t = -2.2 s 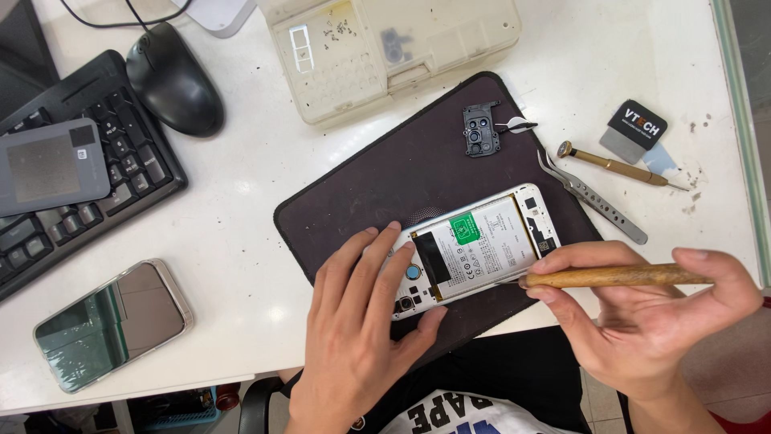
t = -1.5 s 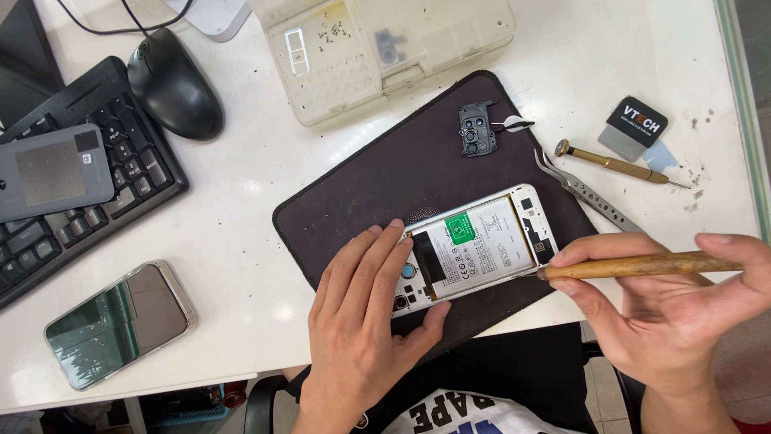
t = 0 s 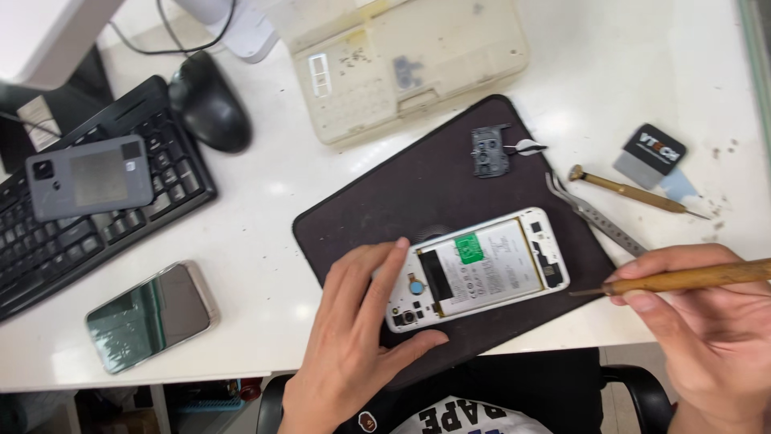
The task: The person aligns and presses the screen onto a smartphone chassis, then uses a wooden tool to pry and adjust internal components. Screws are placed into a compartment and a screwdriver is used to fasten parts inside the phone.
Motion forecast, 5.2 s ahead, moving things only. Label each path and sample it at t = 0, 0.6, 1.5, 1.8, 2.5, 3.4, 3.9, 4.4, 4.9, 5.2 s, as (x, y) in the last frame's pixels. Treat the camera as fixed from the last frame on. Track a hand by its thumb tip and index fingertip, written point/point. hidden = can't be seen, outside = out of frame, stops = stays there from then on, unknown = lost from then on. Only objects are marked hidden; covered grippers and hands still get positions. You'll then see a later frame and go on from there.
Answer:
wooden-handled pry tool: (687, 278) (672, 264) (732, 241) (707, 117) (718, 62) outside stops
brass precision screwdriver: (636, 193) (636, 193) (636, 193) (636, 193) (640, 175) outside (409, 20) (403, 30) (443, 133) (442, 144)
bunch of tiny screws: (353, 59) (353, 59) (353, 59) (353, 59) (353, 59) (353, 59) (364, 56) (362, 64) (383, 174) (398, 181)
left hand: (443, 338)/(404, 239) (429, 329)/(387, 243) (425, 324)/(397, 243) (415, 325)/(385, 244) (410, 337)/(389, 249) (344, 180)/(321, 194) (337, 167)/(319, 169) (353, 167)/(334, 156) (404, 200)/(378, 140) (412, 205)/(404, 172)
right hand: (634, 282)/(644, 266) (620, 275)/(625, 260) (729, 242)/outside (719, 178)/(727, 156) (624, 185)/(643, 173) outside (388, 18)/outside (394, 22)/outside (431, 134)/(424, 86) (429, 156)/(417, 112)

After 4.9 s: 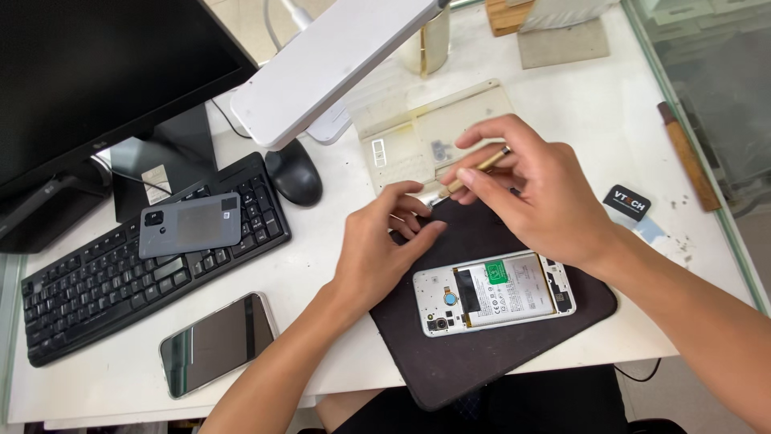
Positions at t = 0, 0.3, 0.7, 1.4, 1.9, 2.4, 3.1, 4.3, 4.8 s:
brass precision screwdriver: (470, 176) (468, 186) (478, 185) (477, 176) (454, 199) (446, 228) (435, 239) hidden hidden
bunch of tiny screws: (425, 209) (432, 220) (442, 223) (433, 236) stops
left hand: (438, 230)/(420, 188) (444, 234)/(438, 212) (439, 237)/(439, 221) (419, 235)/(413, 223) (405, 238)/(406, 227) (400, 272)/(404, 262) (406, 273)/(409, 271) stops
right hand: (464, 173)/(460, 147) (460, 191)/(453, 165) (474, 184)/(463, 157) (470, 180)/(465, 148) (443, 215)/(433, 183) (433, 239)/(430, 185) (428, 254)/(423, 204) (440, 277)/(405, 274) (395, 282)/(394, 263)

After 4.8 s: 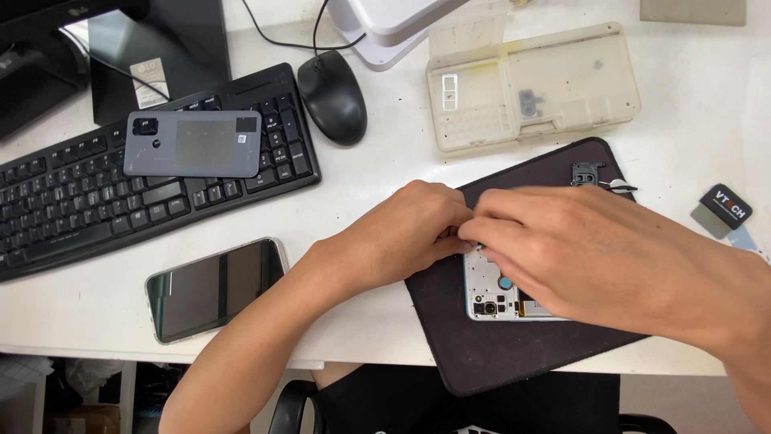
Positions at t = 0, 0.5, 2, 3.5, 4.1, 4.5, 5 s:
brass precision screwdriver: hidden hidden hidden (568, 177) (564, 184) (564, 196) (543, 234)
left hand: (468, 252)/(466, 244) (463, 256)/(459, 247) (463, 255)/(466, 245) (501, 226)/(491, 210) (493, 221)/(488, 212) (490, 241)/(482, 214) (482, 248)/(481, 233)
right hand: (475, 263)/(473, 240) (485, 269)/(476, 237) (492, 273)/(467, 231) (555, 184)/(568, 119) (553, 191)/(564, 131) (551, 202)/(570, 141) (533, 249)/(515, 207)

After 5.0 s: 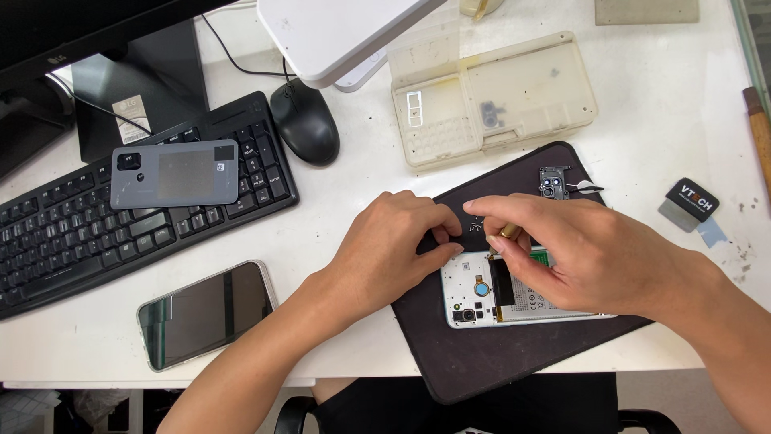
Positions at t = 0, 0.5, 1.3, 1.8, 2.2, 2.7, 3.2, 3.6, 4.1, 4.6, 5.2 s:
brass precision screwdriver: (506, 234) (512, 235) hidden hidden hidden hidden (540, 195) (519, 188) (518, 197) (476, 231) (475, 230)
left hand: (454, 252)/(452, 238) (455, 252)/(453, 240) (457, 256)/(453, 244) (458, 256)/(452, 245) (444, 285)/(452, 248) (444, 324)/(458, 259) (445, 328)/(459, 260) (458, 293)/(455, 250) (447, 301)/(455, 250) (439, 307)/(449, 256) (440, 306)/(440, 264)
right hand: (500, 249)/(477, 210) (495, 278)/(474, 243) (496, 270)/(473, 245) (491, 270)/(485, 242) (504, 272)/(500, 250) (497, 273)/(508, 263) (522, 218)/(525, 156) (507, 213)/(498, 170) (504, 223)/(492, 178) (470, 230)/(453, 192) (467, 230)/(452, 197)

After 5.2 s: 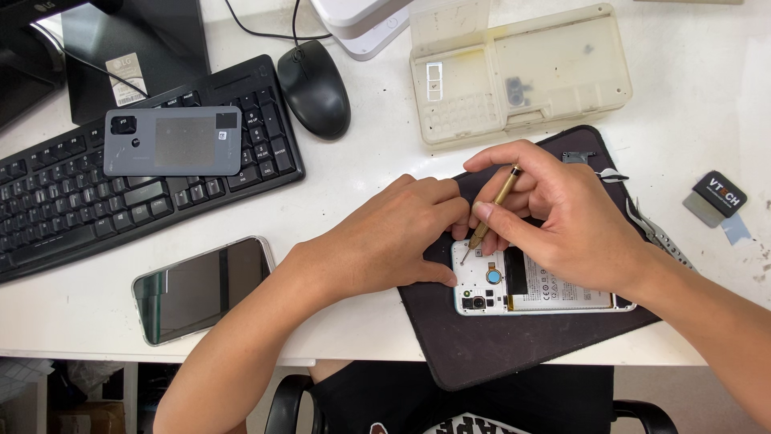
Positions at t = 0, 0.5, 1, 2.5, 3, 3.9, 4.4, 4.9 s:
brass precision screwdriver: (492, 211) (492, 210) (491, 214) hidden hidden (552, 196) (538, 177) (613, 153)
black camera cover bracket: (577, 159) (577, 159) (577, 159) (577, 159) (577, 159) (577, 159) (577, 159) (573, 175)
right hand: (483, 210)/(469, 174) (483, 211)/(469, 173) (483, 218)/(469, 175) (473, 282)/(448, 260) (477, 282)/(448, 264) (534, 212)/(537, 157) (525, 196)/(523, 148) (598, 183)/(588, 133)

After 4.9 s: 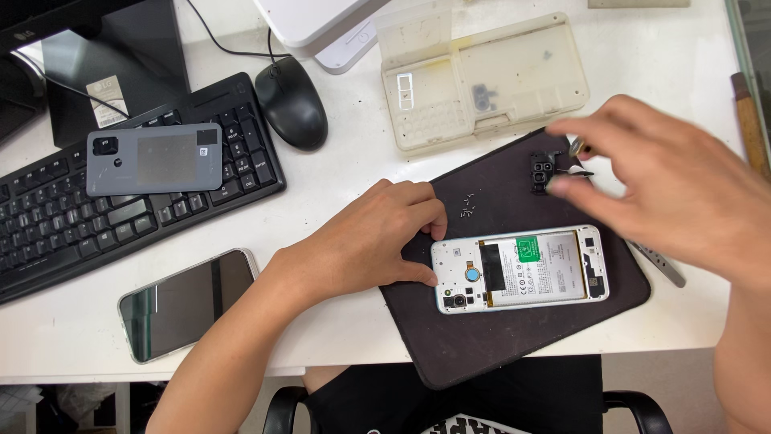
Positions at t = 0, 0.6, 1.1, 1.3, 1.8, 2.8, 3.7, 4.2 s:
brass precision screwdriver: (579, 148) (570, 205) (531, 270) (550, 342) (512, 319) hidden (641, 202) (552, 155)
black camera cover bracket: (546, 171) (528, 214) (481, 282) (474, 309) (466, 302) (469, 288) (460, 286) (460, 284)
left hand: (431, 288)/(431, 243) (447, 263)/(440, 212) (457, 292)/(459, 295) (441, 316)/(449, 324) (441, 327)/(436, 306) (444, 349)/(453, 308) (460, 330)/(475, 293) (462, 330)/(477, 291)
right hand: (567, 177)/(555, 131) (549, 215)/(527, 195) (497, 307)/(485, 240) (488, 339)/(496, 290) (486, 321)/(480, 294) (498, 326)/(490, 301) (643, 161)/(600, 210) (520, 170)/(513, 143)

